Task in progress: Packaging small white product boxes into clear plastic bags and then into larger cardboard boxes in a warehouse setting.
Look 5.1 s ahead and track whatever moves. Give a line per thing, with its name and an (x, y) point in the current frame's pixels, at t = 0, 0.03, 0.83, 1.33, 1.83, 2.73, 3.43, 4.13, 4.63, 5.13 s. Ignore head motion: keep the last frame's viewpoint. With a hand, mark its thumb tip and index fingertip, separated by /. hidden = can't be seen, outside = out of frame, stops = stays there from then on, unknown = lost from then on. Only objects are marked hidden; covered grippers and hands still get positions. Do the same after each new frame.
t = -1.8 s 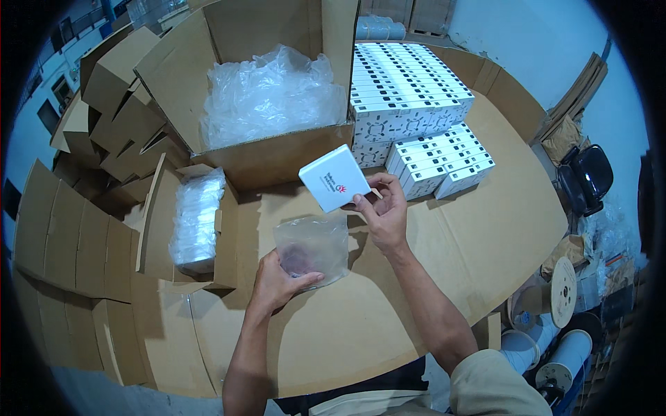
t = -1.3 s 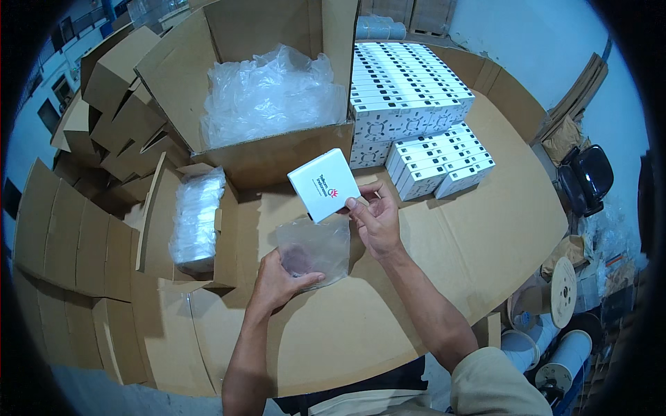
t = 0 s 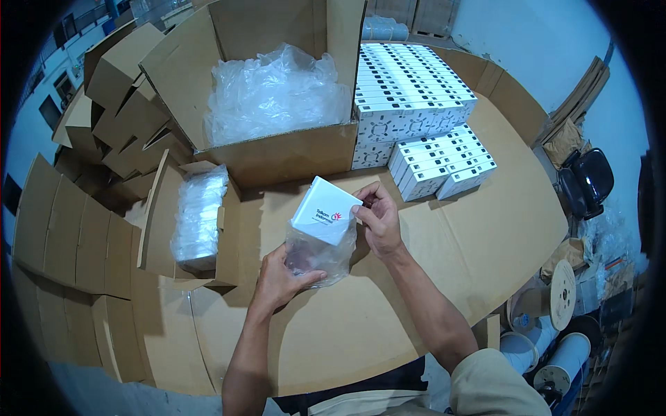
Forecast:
small white product box: (326, 211) (326, 211) (322, 224) (314, 230) (293, 225) (304, 236) (298, 239) (307, 238) stops
clear plastic bag: (321, 253) (321, 253) (320, 248) (314, 250) (305, 249) (306, 246) (294, 233) (304, 234) stops
left hand: (324, 275)/(310, 252) (324, 275)/(310, 252) (324, 272)/(310, 245) (324, 265)/(308, 240) (287, 235)/(285, 230) (270, 230)/(272, 212) (249, 232)/(258, 207) (287, 235)/(290, 228) (290, 235)/(293, 231) (288, 231)/(277, 230)
right hand: (353, 208)/(359, 197) (353, 208)/(360, 197) (345, 210)/(349, 199) (337, 212)/(339, 204) (316, 235)/(314, 218) (332, 210)/(320, 201) (306, 242)/(315, 194) (316, 233)/(311, 218) (322, 231)/(318, 227) (321, 222)/(328, 219)

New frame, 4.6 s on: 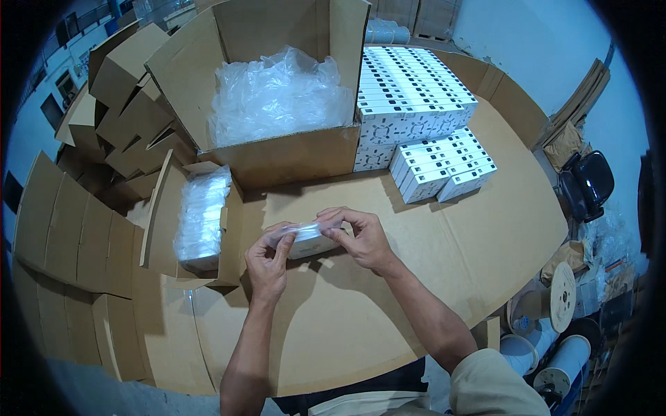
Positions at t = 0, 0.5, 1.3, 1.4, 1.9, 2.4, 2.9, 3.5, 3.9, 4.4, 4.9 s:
small white product box: (309, 240) (311, 239) (311, 240) (311, 240) (316, 237) (306, 240) (316, 240) (204, 242) (193, 262) (181, 262) (191, 271)
clear plastic bag: (307, 236) (310, 234) (308, 237) (309, 239) (314, 237) (305, 240) (314, 240) (198, 243) (188, 263) (178, 262) (189, 271)
left hand: (293, 235)/(296, 232) (290, 232)/(280, 231) (289, 231)/(278, 225) (290, 231)/(277, 225) (308, 252)/(312, 245) (300, 242)/(286, 220) (310, 257)/(287, 228) (292, 336)/(280, 313) stops
right hand: (324, 232)/(320, 228) (324, 223)/(331, 220) (318, 239)/(315, 226) (319, 239)/(315, 224) (319, 238)/(317, 225) (320, 236)/(317, 221) (340, 237)/(333, 224) (245, 253)/(244, 232) (232, 272)/(216, 257) (225, 277)/(201, 261) (228, 283)/(208, 271)

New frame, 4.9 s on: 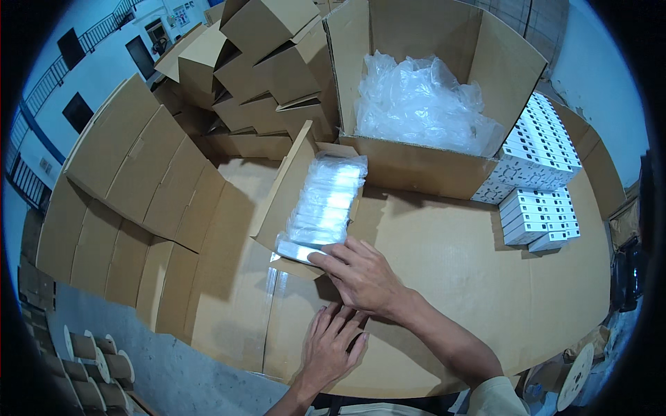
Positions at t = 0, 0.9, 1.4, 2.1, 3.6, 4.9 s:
small white product box: (548, 242) (548, 242) (548, 243) (543, 254) (432, 214) (432, 231)
left hand: (366, 336)/(362, 313) (375, 318)/(382, 292) (401, 244)/(409, 226) (397, 250)/(406, 230) (402, 227)/(400, 214) (392, 232)/(394, 201)
right hand: (330, 273)/(315, 256) (421, 276)/(417, 257) (540, 256)/(551, 233) (544, 269)/(551, 253) (443, 238)/(443, 228) (445, 258)/(453, 233)

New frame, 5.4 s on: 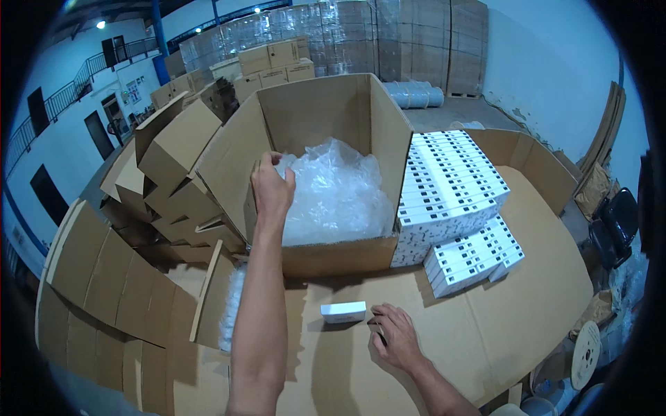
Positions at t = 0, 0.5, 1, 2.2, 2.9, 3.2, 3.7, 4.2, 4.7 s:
clear plastic bag: (288, 166) (276, 170) (280, 147) (353, 356) (343, 349) (347, 351) (347, 351) (342, 348) (344, 345)
left hand: (288, 168)/(282, 157) (268, 162)/(270, 158) (273, 141)/(270, 133) (346, 346)/(332, 338) (312, 331)/(321, 331) (317, 335)/(326, 333) (316, 338)/(323, 341) (305, 333)/(313, 339) (307, 333)/(318, 345)
right hand: (377, 335)/(374, 322) (375, 338)/(372, 327) (374, 338)/(373, 328) (365, 340)/(370, 338) (360, 341)/(366, 340) (368, 330)/(370, 338) (365, 335)/(362, 334) (363, 334)/(369, 344) (397, 318)/(394, 318)

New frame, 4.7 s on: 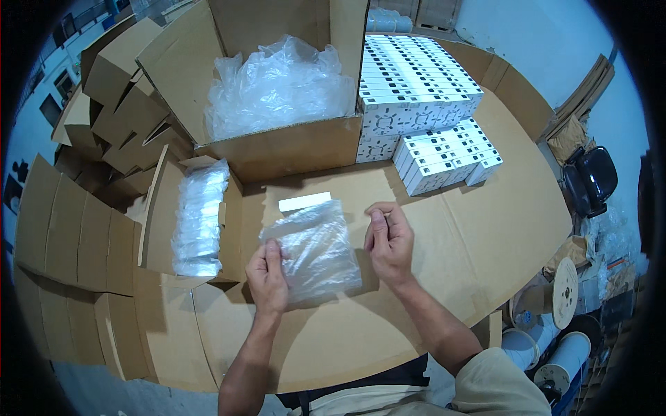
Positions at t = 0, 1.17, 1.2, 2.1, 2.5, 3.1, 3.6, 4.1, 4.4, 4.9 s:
clear plastic bag: (313, 253) (316, 262) (317, 261) (317, 267) (321, 267) stops
left hand: (270, 241)/(284, 256) (286, 245)/(292, 254) (287, 246)/(292, 255) (275, 243)/(288, 256) (313, 255)/(290, 237) (326, 263)/(321, 256) (325, 261)/(319, 254) stops
right hand: (370, 216)/(366, 217) (351, 219)/(337, 225) (355, 214)/(340, 218) (335, 228)/(326, 237) (348, 221)/(339, 222) (341, 232)/(342, 213) (340, 238)/(338, 228) (342, 238)/(341, 230) (342, 243)/(342, 236) (335, 251)/(340, 244)

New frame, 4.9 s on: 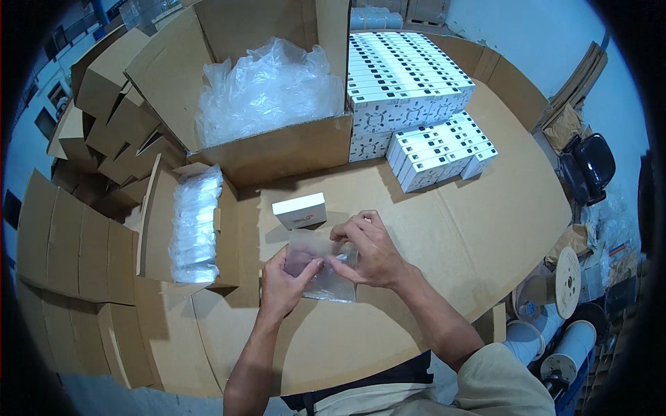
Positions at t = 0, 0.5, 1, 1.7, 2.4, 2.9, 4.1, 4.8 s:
small white product box: (300, 211) (300, 211) (300, 211) (321, 202) (319, 186) (315, 204) (311, 245) (302, 249)
clear plastic bag: (323, 266) (319, 266) (312, 252) (307, 251) (308, 253) (311, 252) (314, 251) (301, 242)
left hand: (319, 262)/(314, 252) (327, 278)/(312, 253) (321, 270)/(308, 253) (316, 266)/(302, 248) (317, 268)/(301, 247) (317, 268)/(303, 248) (303, 246)/(302, 240) (285, 236)/(284, 230)
right hand: (332, 252)/(336, 244) (321, 259)/(318, 247) (347, 190)/(342, 176) (340, 205)/(335, 187) (347, 194)/(354, 190) (343, 200)/(352, 192) (329, 217)/(329, 214) (322, 214)/(314, 214)

